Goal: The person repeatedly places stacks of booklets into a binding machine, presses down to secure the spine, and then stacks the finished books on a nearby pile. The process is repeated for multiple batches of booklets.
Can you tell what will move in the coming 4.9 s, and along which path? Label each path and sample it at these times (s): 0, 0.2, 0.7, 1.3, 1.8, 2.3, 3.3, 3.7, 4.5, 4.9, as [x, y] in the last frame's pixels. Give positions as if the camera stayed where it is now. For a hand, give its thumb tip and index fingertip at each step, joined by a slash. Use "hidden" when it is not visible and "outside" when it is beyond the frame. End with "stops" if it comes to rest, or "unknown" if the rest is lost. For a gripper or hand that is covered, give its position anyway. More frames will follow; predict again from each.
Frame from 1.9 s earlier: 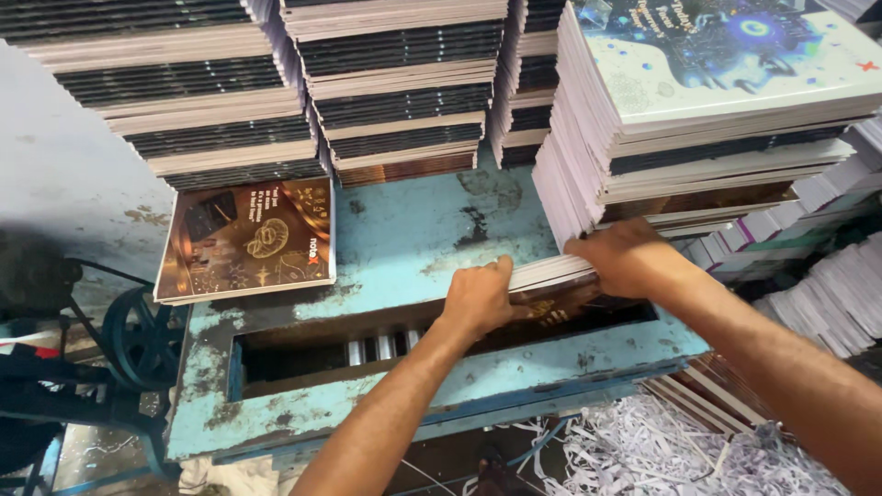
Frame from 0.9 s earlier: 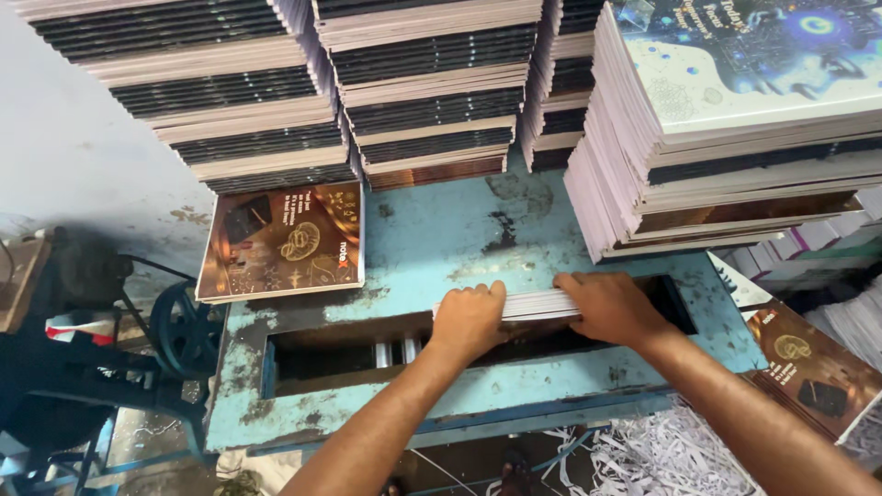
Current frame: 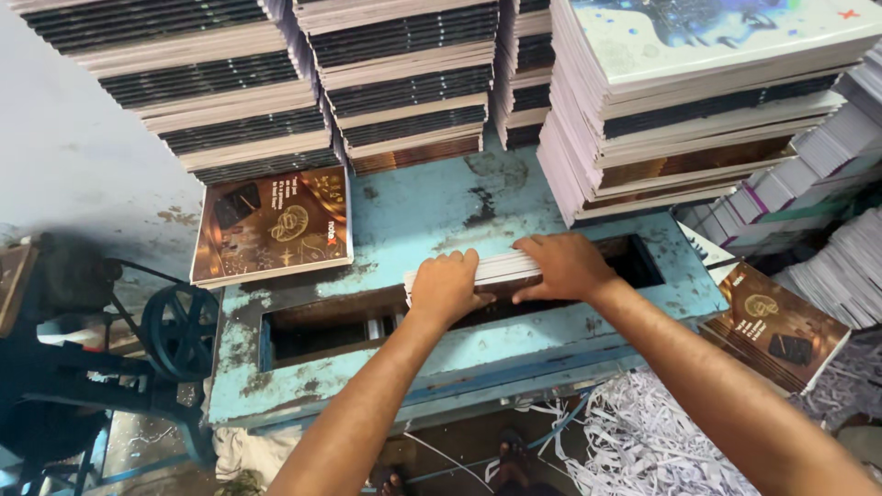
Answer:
right hand: [516, 301]/[518, 248] [515, 299]/[516, 239] [572, 361]/[568, 373] [529, 399]/[517, 401] [531, 403]/[511, 408] [510, 401]/[505, 396] [506, 301]/[489, 239] [502, 303]/[498, 262] [495, 304]/[498, 267] [492, 303]/[496, 268]

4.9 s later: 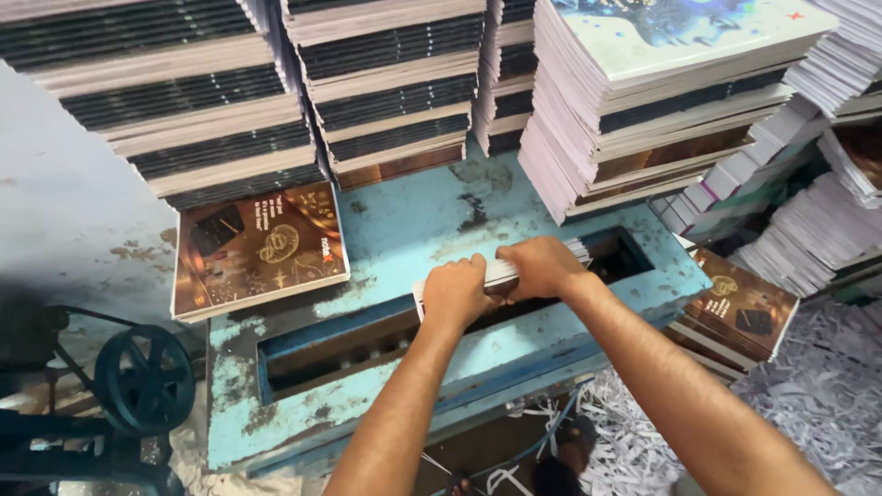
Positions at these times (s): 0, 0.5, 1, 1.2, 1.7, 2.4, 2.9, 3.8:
left hand: [499, 298]/[476, 271] [499, 299]/[477, 271] [498, 300]/[476, 273] [501, 302]/[478, 272] [503, 303]/[480, 274] [478, 319]/[452, 285] stops

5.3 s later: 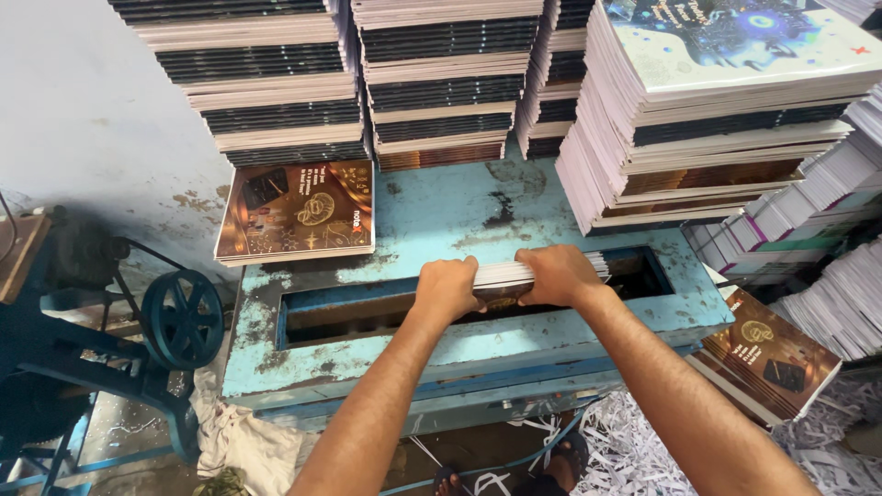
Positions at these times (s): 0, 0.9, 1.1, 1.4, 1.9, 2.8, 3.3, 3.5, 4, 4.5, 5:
bundle of brown-covered notebooks: [510, 281] [509, 281] [510, 281] [510, 280] [509, 280] [511, 281] [516, 282] [520, 280] [519, 284] [500, 264] [461, 233]
left hand: [485, 310]/[468, 278] [484, 310]/[466, 277] [485, 309]/[468, 277] [484, 310]/[467, 278] [485, 309]/[468, 277] [485, 309]/[468, 276] [503, 305]/[503, 260] [508, 297]/[506, 263] [512, 296]/[504, 273] [478, 274]/[472, 257] [426, 257]/[409, 218]
right hand: [522, 303]/[525, 270] [522, 303]/[526, 270] [522, 302]/[526, 270] [522, 302]/[525, 269] [523, 302]/[526, 269] [522, 302]/[526, 270] [520, 301]/[525, 268] [520, 302]/[528, 268] [523, 303]/[516, 252] [565, 277]/[634, 234] [514, 259]/[516, 241]

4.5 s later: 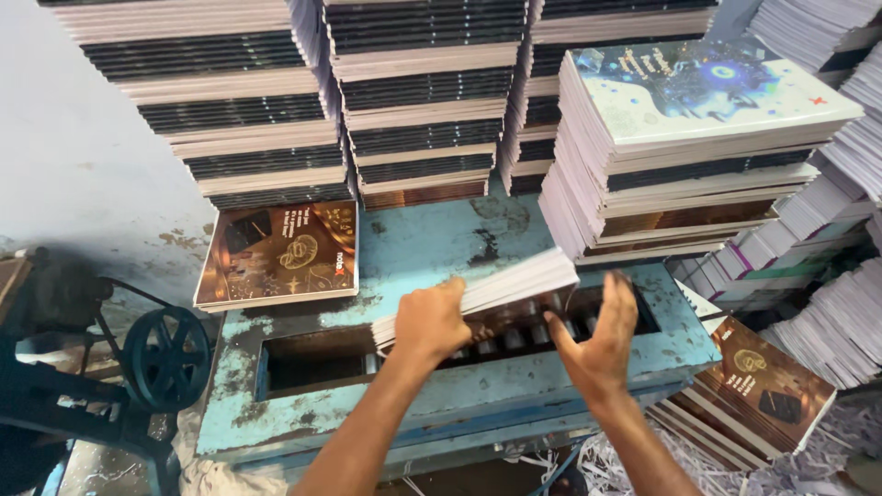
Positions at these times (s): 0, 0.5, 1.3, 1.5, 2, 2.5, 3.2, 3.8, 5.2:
bundle of brown-covered notebooks: [482, 303] [441, 277] [440, 318] [448, 300] [539, 126] [744, 22] [706, 57] [714, 58] [624, 60]
left hand: [461, 314]/[455, 297] [405, 304]/[389, 264] [398, 331]/[416, 321] [404, 305]/[422, 305] [340, 227]/[377, 233] [365, 265]/[393, 273] [373, 279]/[399, 286] [351, 288]/[369, 294] [235, 294]/[235, 302]
right hand: [547, 316]/[612, 275] [494, 301]/[497, 281] [463, 349]/[472, 297] [480, 326]/[488, 283] [622, 148]/[606, 140] [763, 24]/[756, 24] [728, 54]/[714, 56] [772, 57]/[751, 132] [352, 300]/[358, 283]

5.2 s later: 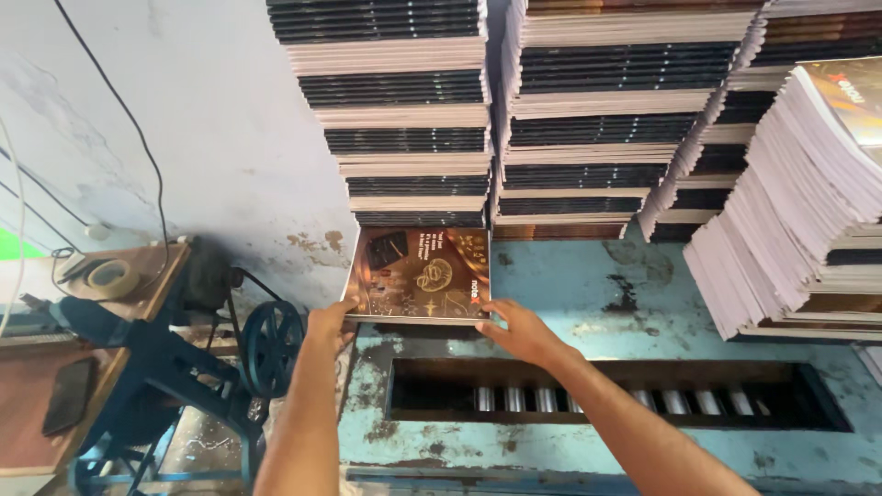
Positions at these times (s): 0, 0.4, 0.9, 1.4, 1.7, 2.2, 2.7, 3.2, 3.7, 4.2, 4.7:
bundle of brown-covered notebooks: [419, 274] [448, 295] [504, 329] [567, 298] [557, 299] [570, 289] [566, 283] [569, 277] [575, 273] stops
left hand: [357, 297]/[353, 304] [410, 341]/[407, 347] [541, 387]/[539, 391] [535, 340]/[522, 324] [478, 272]/[464, 263] [490, 296]/[488, 264] [492, 292]/[499, 265] [492, 281]/[487, 251] [556, 276]/[558, 213] [555, 278]/[550, 230] [543, 269]/[547, 230]
right hand: [479, 327]/[483, 308] [498, 321]/[504, 357] [526, 341]/[512, 342] [590, 305]/[583, 286] [612, 305]/[595, 272] [626, 297]/[641, 237] [628, 286]/[630, 256] [636, 282]/[628, 259] [630, 281]/[627, 247] [621, 324]/[618, 300] [620, 325]/[617, 291]

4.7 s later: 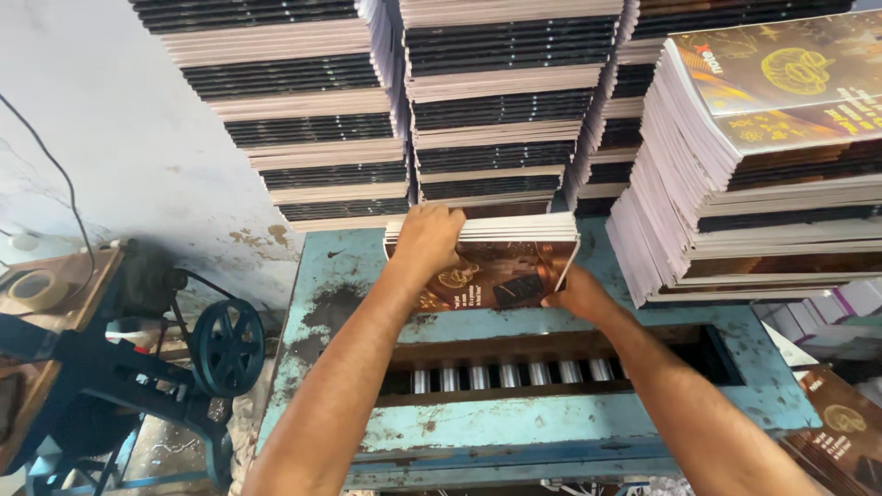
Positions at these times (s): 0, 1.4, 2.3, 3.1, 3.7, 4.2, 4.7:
bundle of brown-covered notebooks: [482, 263] [621, 318] [597, 336] [611, 349] [540, 343] stops
left hand: [456, 255]/[456, 217] [606, 346]/[571, 315] [582, 361]/[557, 329] [598, 345]/[597, 335] [528, 358]/[518, 330] [550, 369]/[536, 327] [548, 363]/[535, 330]
right hand: [543, 303]/[540, 271] [711, 333]/[705, 314] [679, 360]/[665, 315] [651, 363]/[651, 326] [573, 358]/[578, 327] [560, 362]/[571, 332] [624, 352]/[629, 349]

